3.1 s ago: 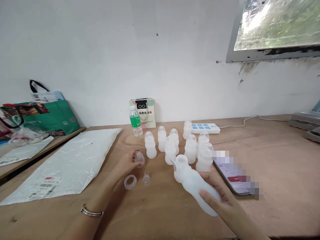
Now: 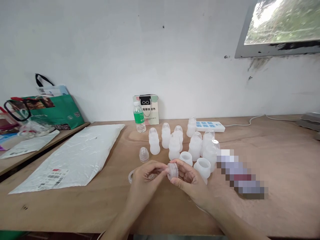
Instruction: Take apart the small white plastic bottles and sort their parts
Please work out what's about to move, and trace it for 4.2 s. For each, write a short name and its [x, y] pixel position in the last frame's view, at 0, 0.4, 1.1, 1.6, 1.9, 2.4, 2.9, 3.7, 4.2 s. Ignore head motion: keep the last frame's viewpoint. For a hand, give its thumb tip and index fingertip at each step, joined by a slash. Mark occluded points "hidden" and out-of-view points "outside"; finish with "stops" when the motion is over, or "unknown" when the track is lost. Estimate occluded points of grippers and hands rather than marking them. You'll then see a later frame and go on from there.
white plastic bottle: [202, 169] [202, 169] [202, 169] [202, 169] [202, 169] [202, 169] [202, 169] [195, 169] [185, 163]
white plastic bottle: [186, 159] [186, 159] [186, 159] [186, 159] [186, 159] [186, 159] [186, 159] [183, 156] [170, 169]
translucent screw ring: [173, 171] [174, 173] [175, 172] [132, 165] [129, 164] [134, 164] stops
clear pointed nozzle: [169, 171] [170, 173] [171, 171] [172, 179] [162, 184] [157, 186] hidden hidden [151, 183]
left hand: [168, 170]/[168, 171] [168, 172]/[168, 176] [171, 183]/[175, 174] [135, 168]/[133, 158] [126, 167]/[132, 161] [158, 199]/[159, 189] unknown
right hand: [171, 178]/[170, 164] [172, 181]/[170, 166] [172, 182]/[171, 163] [166, 181]/[164, 175] [158, 184]/[163, 185] [154, 179]/[158, 183] [166, 191]/[163, 192] [195, 176]/[197, 164] [189, 179]/[191, 163]

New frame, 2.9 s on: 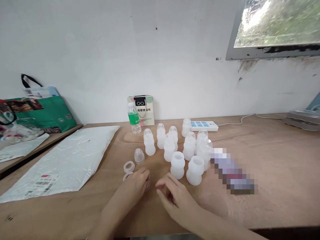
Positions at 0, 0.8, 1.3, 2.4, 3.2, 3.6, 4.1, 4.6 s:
white plastic bottle: [195, 170] [188, 169] [179, 163] hidden [149, 133] stops
white plastic bottle: [178, 165] [176, 156] [162, 170] hidden [139, 135] stops
white plastic bottle: [150, 143] [150, 143] [150, 143] [150, 143] [150, 143] [144, 140] [183, 200] [181, 181]
clear dome cap: [147, 133] [147, 133] [147, 133] [147, 133] [147, 133] [153, 143] [164, 166] [123, 137]
right hand: [161, 192]/[157, 193] [190, 175]/[191, 164] [184, 179]/[186, 162] [194, 182]/[192, 169] [194, 182]/[190, 173] [187, 181]/[183, 174] [172, 179]/[166, 186] [167, 175]/[172, 173]

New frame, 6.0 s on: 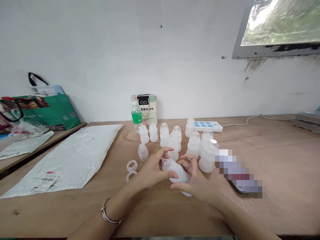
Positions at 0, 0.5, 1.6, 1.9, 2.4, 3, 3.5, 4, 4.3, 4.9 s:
white plastic bottle: [180, 177] [178, 170] [182, 161] stops
white plastic bottle: [165, 136] [165, 136] [165, 136] [165, 136] [165, 136] [165, 136] [165, 136] [165, 136] [165, 136] [171, 176]
clear dome cap: [164, 127] [164, 127] [164, 127] [164, 127] [164, 127] [164, 127] [164, 127] [164, 127] [164, 127] [149, 153]
translucent screw ring: [167, 165] [161, 163] [177, 163] [173, 169] [172, 172] [160, 164] [131, 155] [134, 156] stops
clear pointed nozzle: [165, 162] hidden [172, 162] [169, 168] [168, 170] [174, 174] [166, 183] [161, 183] stops
left hand: [177, 178]/[175, 151] [166, 154]/[161, 163] [171, 176]/[173, 160] [166, 165]/[169, 168] [173, 170]/[167, 167] [159, 170]/[153, 162] [131, 155]/[134, 149] [142, 145]/[144, 139] [161, 132]/[164, 121] [164, 157]/[159, 148]
right hand: [171, 184]/[181, 162] [180, 173]/[174, 162] [172, 168]/[171, 152] [170, 175]/[168, 161] [171, 181]/[166, 165] [168, 180]/[165, 161] [160, 186]/[160, 185] [159, 186]/[157, 179] [161, 188]/[159, 181] [174, 184]/[173, 162]

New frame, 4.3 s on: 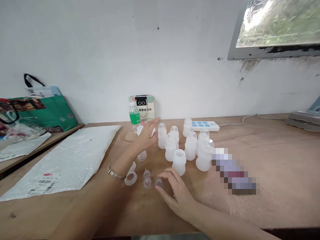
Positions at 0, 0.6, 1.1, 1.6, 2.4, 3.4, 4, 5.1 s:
white plastic bottle: [162, 137] [168, 175] [186, 197] [183, 184] [181, 192] [190, 178] [194, 170] [194, 170]
clear dome cap: [162, 127] [145, 153] [136, 138] [144, 142] stops
translucent screw ring: hidden [151, 158] [170, 174] [172, 164] [166, 175] [159, 166] [171, 174] [155, 162]
clear pointed nozzle: hidden hidden [166, 167] [169, 160] [163, 171] [153, 166] [166, 173] [150, 162]
left hand: [159, 133]/[162, 122] [161, 156]/[156, 148] [141, 139]/[137, 134] [145, 139]/[145, 135] [173, 193]/[171, 151] [163, 170]/[156, 159] [168, 183]/[171, 173] [152, 169]/[150, 170]
right hand: [159, 188]/[156, 181] [170, 183]/[170, 162] [170, 187]/[169, 181] [175, 164]/[169, 167] [167, 194]/[166, 182] unknown

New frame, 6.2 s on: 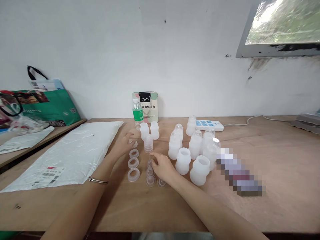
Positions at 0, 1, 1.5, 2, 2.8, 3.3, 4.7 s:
white plastic bottle: [183, 161] [169, 149] [166, 125] [165, 131] stops
white plastic bottle: [199, 170] [193, 163] [179, 121] [178, 127] stops
white plastic bottle: [191, 127] [191, 127] [191, 127] [191, 127] [188, 103] [171, 167] [154, 132]
clear dome cap: [193, 119] [193, 119] hidden hidden [205, 93] [200, 151] [181, 171]
translucent screw ring: hidden hidden hidden hidden [200, 96] [191, 153] [182, 169]
left hand: [135, 139]/[135, 135] [164, 143]/[164, 143] [166, 119]/[165, 119] [166, 128]/[165, 123] [167, 111]/[165, 103] [181, 179]/[179, 165] [157, 136]/[155, 125]
right hand: [151, 161]/[146, 156] [204, 155]/[205, 158] [180, 114]/[181, 112] [176, 123]/[176, 121] [194, 101]/[197, 95] [178, 161]/[181, 154] [174, 182]/[178, 171]

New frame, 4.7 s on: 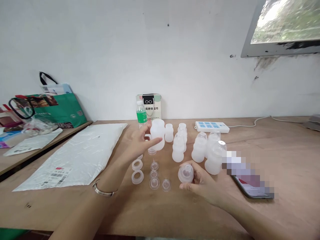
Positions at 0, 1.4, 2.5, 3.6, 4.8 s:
white plastic bottle: [158, 134] [166, 140] stops
clear dome cap: [186, 174] [183, 176] [149, 129] [153, 140] [153, 140]
translucent screw ring: [186, 172] [188, 179] [186, 170] [185, 168] [181, 171]
left hand: [161, 138]/[159, 126] [189, 176]/[181, 173] [150, 132]/[150, 123] [163, 147]/[163, 140] [187, 179]/[185, 162]
right hand: [179, 185]/[183, 174] [187, 163]/[186, 178] [189, 164]/[187, 169] [190, 164]/[185, 163] [185, 171]/[178, 166]

